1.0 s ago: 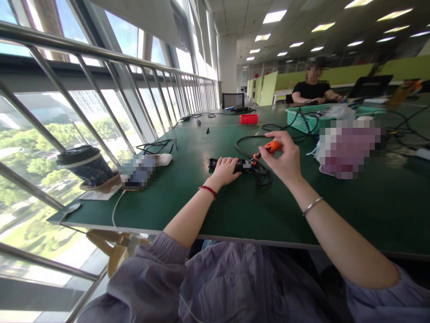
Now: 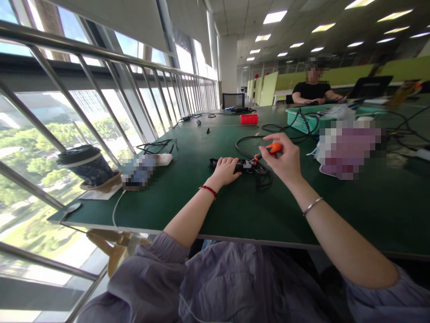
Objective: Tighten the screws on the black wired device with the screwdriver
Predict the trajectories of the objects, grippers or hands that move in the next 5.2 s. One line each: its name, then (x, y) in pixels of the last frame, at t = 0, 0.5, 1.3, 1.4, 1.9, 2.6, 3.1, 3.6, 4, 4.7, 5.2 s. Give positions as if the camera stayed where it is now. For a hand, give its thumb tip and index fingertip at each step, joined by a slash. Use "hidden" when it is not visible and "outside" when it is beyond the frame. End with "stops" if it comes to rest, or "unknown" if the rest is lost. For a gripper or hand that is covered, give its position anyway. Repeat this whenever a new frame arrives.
right hand: (260, 150)/(264, 143) (264, 147)/(265, 152) (272, 144)/(275, 152) (272, 144)/(275, 152) (269, 147)/(274, 136) (268, 145)/(271, 144) (268, 145)/(271, 142) (267, 146)/(270, 141) (267, 147)/(272, 135) (268, 145)/(270, 142) (267, 146)/(271, 137)

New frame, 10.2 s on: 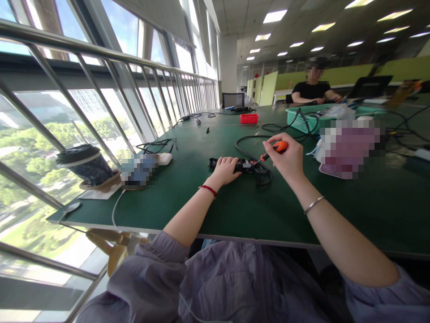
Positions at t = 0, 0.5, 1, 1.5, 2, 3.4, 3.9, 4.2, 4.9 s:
orange and black screwdriver: (273, 152) (273, 152) (272, 152) (270, 150) (270, 147) (268, 146) (268, 146) (271, 150) (267, 145)
right hand: (265, 144)/(269, 145) (264, 145)/(268, 147) (264, 146)/(268, 145) (263, 147)/(268, 140) (264, 147)/(270, 137) (264, 147)/(269, 135) (262, 148)/(268, 136) (263, 147)/(267, 142) (262, 147)/(269, 135)

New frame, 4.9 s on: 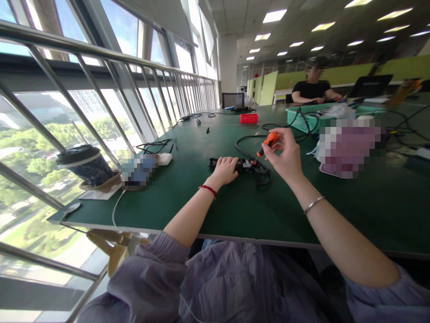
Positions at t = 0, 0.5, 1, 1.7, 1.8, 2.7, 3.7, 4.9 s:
orange and black screwdriver: (267, 144) (272, 147) (274, 147) (274, 149) (274, 152) (273, 151) (272, 149) (256, 161)
black wired device: (241, 165) (239, 165) (239, 165) (240, 166) (240, 166) hidden (240, 165) (230, 163)
right hand: (262, 147)/(269, 135) (271, 144)/(273, 136) (273, 146)/(275, 134) (270, 145)/(272, 138) (271, 145)/(270, 145) (267, 146)/(269, 142) (268, 144)/(270, 141) (253, 165)/(249, 163)

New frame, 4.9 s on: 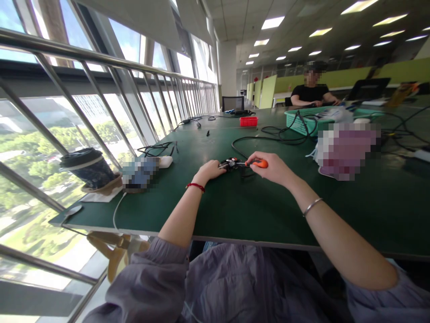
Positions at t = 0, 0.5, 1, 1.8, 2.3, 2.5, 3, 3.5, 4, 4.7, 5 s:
orange and black screwdriver: (255, 163) (246, 169) (244, 173) (243, 174) (270, 148) (274, 147) (266, 158) (264, 161) stops
black wired device: (230, 165) (178, 159) (178, 160) (178, 160) (221, 158) (250, 166) (246, 165) stops
left hand: (226, 171)/(220, 171) (184, 165)/(174, 160) (173, 164)/(173, 158) (173, 162)/(173, 156) (217, 160)/(221, 155) (247, 172)/(251, 162) (228, 163)/(228, 160) (193, 166)/(197, 162) (216, 172)/(224, 170) (201, 169)/(209, 164) (211, 173)/(217, 173)
right hand: (252, 168)/(248, 166) (248, 174)/(242, 171) (250, 177)/(243, 174) (250, 177)/(242, 172) (266, 149)/(269, 148) (269, 149)/(273, 149) (263, 163)/(265, 160) (262, 167)/(263, 163) stops

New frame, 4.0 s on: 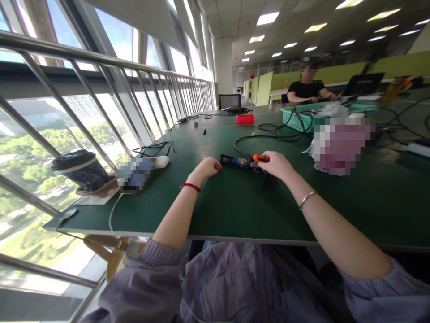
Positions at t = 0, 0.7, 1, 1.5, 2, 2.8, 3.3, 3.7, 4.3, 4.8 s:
orange and black screwdriver: (261, 159) (260, 159) (260, 159) (260, 158) (253, 162) (253, 161) (253, 158) stops
left hand: (213, 171)/(222, 169) (198, 169)/(207, 163) (208, 172)/(214, 172) (217, 171)/(224, 171) (216, 173)/(221, 172) (215, 175)/(219, 175) (223, 176)/(227, 178) (233, 178)/(235, 178) (238, 165)/(244, 166) (238, 165)/(242, 166)
right hand: (258, 164)/(260, 161) (258, 165)/(259, 162) (258, 165)/(259, 161) (258, 164)/(259, 160) (251, 168)/(251, 165) (251, 167)/(252, 163) stops

